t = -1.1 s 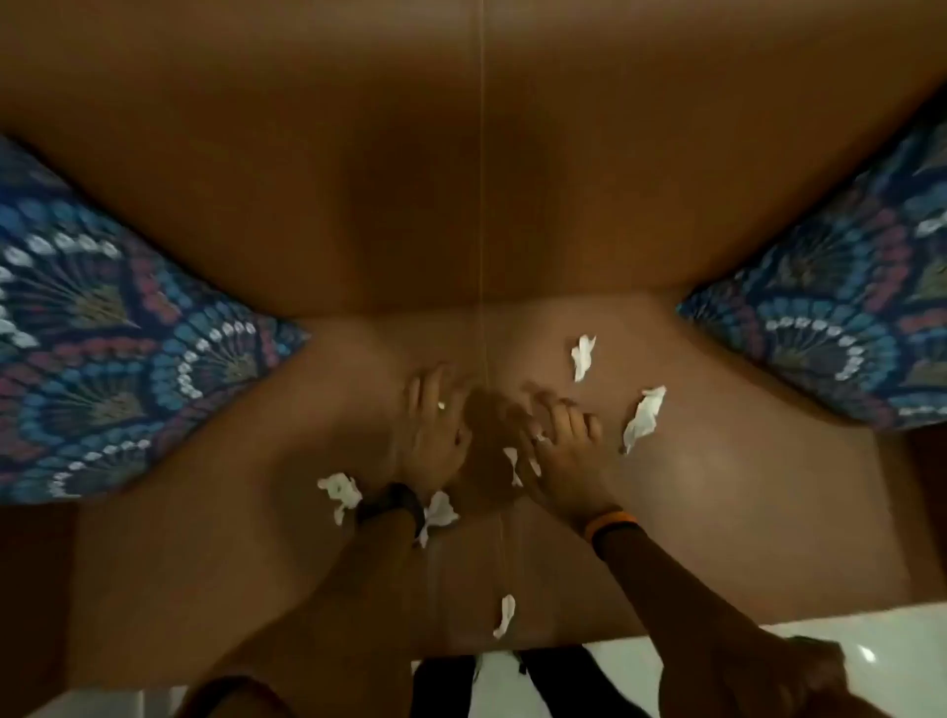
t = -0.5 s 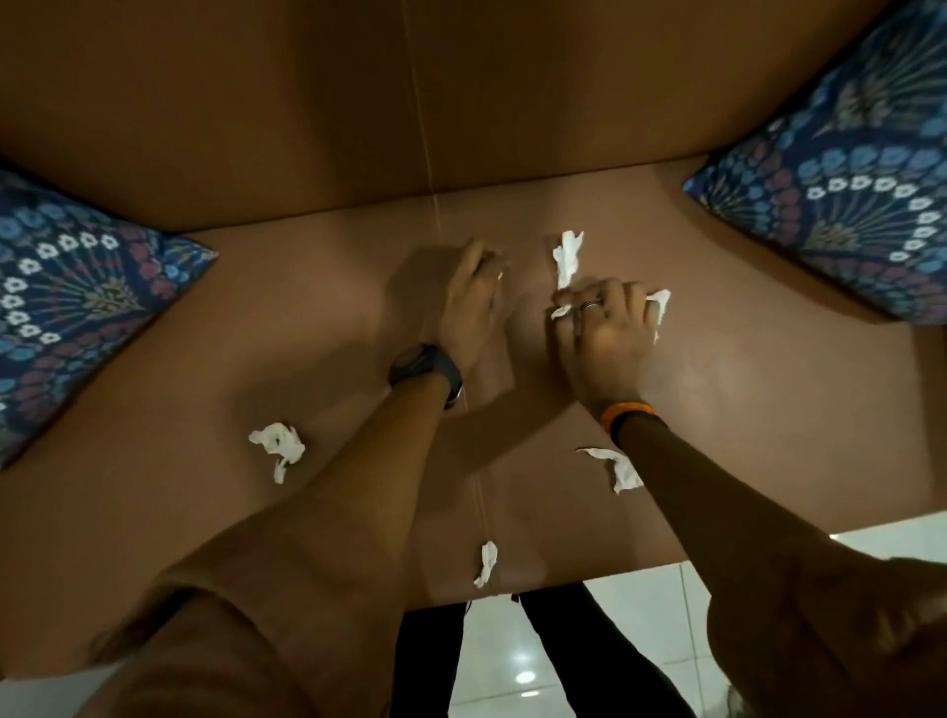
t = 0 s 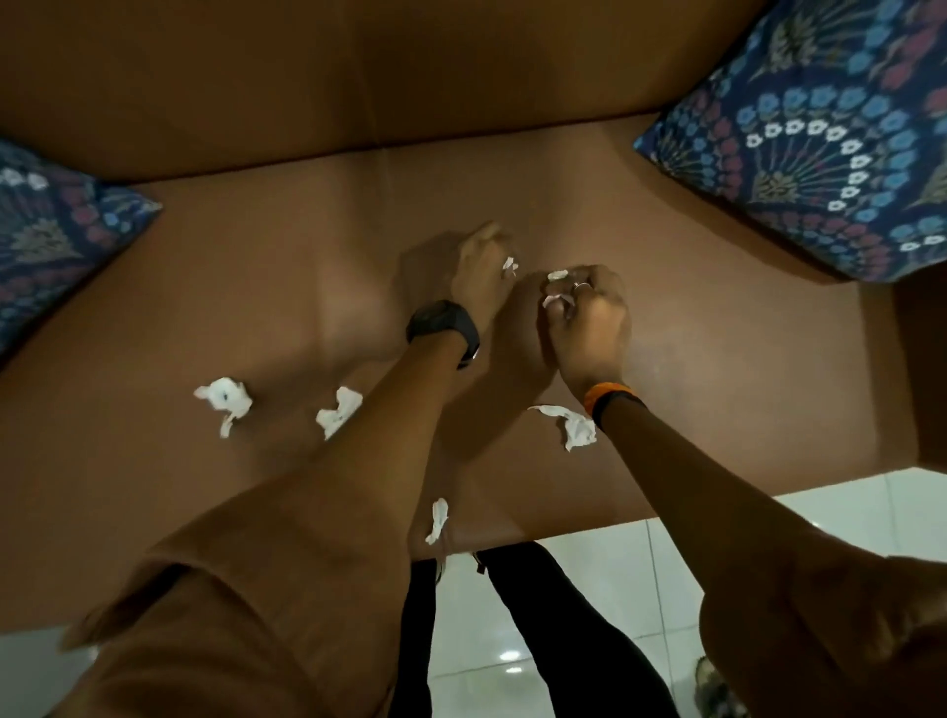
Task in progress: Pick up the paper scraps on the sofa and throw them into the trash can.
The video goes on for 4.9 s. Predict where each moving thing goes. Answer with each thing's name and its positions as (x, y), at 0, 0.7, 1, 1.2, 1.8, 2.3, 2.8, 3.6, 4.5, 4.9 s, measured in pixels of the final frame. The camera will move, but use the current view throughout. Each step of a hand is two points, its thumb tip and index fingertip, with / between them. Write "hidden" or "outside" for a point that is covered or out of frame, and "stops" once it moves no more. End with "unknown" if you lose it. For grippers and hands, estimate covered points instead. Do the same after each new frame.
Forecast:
crumpled white paper scrap: (226, 400) (226, 400) (226, 400) (226, 400) (226, 400) (226, 400) (226, 400) (335, 428) (222, 649) hidden
wide white paper scrap: (339, 412) (339, 412) (339, 412) (339, 412) (339, 412) (339, 412) (339, 412) (360, 414) (231, 638) hidden
white paper scrap with a tail: (571, 426) (571, 426) (571, 426) (571, 426) (571, 426) (571, 426) (571, 426) (566, 426) (222, 660) hidden
twisted white paper scrap: (558, 277) (202, 655) (213, 657) (207, 657) hidden hidden hidden hidden hidden hidden
long white paper scrap: (559, 301) (187, 677) (201, 676) (191, 680) hidden hidden hidden hidden hidden hidden
thin white paper scrap: (509, 266) (205, 652) (231, 634) (222, 637) hidden hidden hidden hidden hidden hidden
left hand: (498, 262)/(506, 266) (210, 653)/(202, 630) (245, 643)/(210, 615) (238, 645)/(192, 618) (264, 585)/(273, 574) (212, 674)/(212, 655) (239, 630)/(213, 594) (339, 434)/(346, 420) (234, 660)/(209, 640) (156, 692)/(98, 677)
right hand: (566, 303)/(560, 305) (224, 643)/(215, 635) (243, 658)/(233, 630) (235, 653)/(223, 621) (300, 577)/(286, 581) (241, 659)/(231, 656) (320, 604)/(304, 582) (576, 446)/(569, 422) (229, 680)/(223, 664) (166, 681)/(146, 652)

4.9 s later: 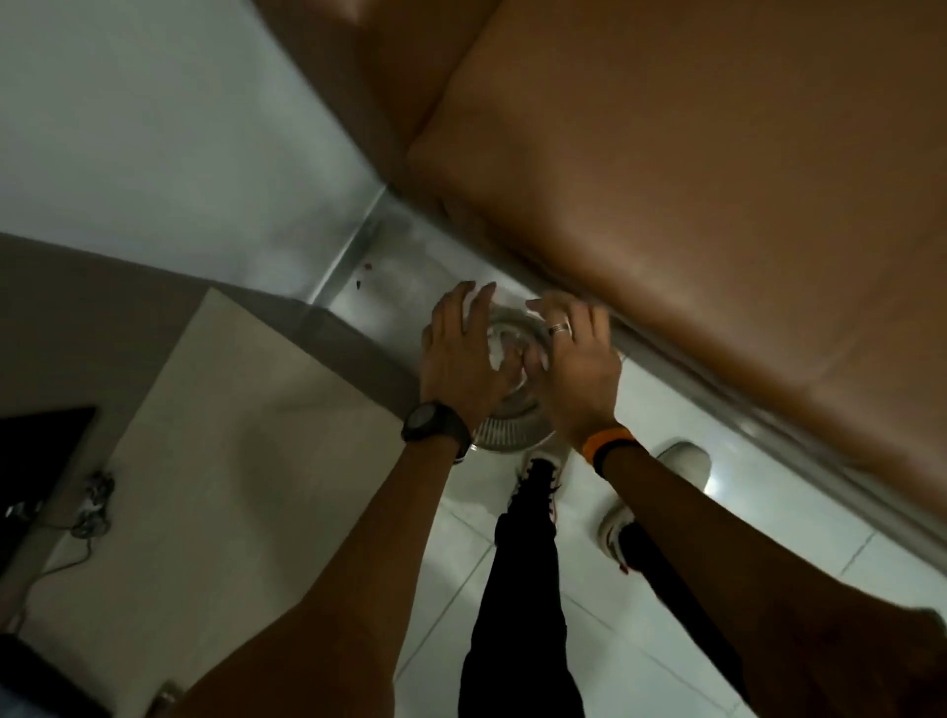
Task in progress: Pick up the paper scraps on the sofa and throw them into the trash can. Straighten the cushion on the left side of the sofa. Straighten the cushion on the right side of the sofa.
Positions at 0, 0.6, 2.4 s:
left hand: (518, 341)/(488, 286) outside outside
right hand: (532, 340)/(540, 303) outside outside

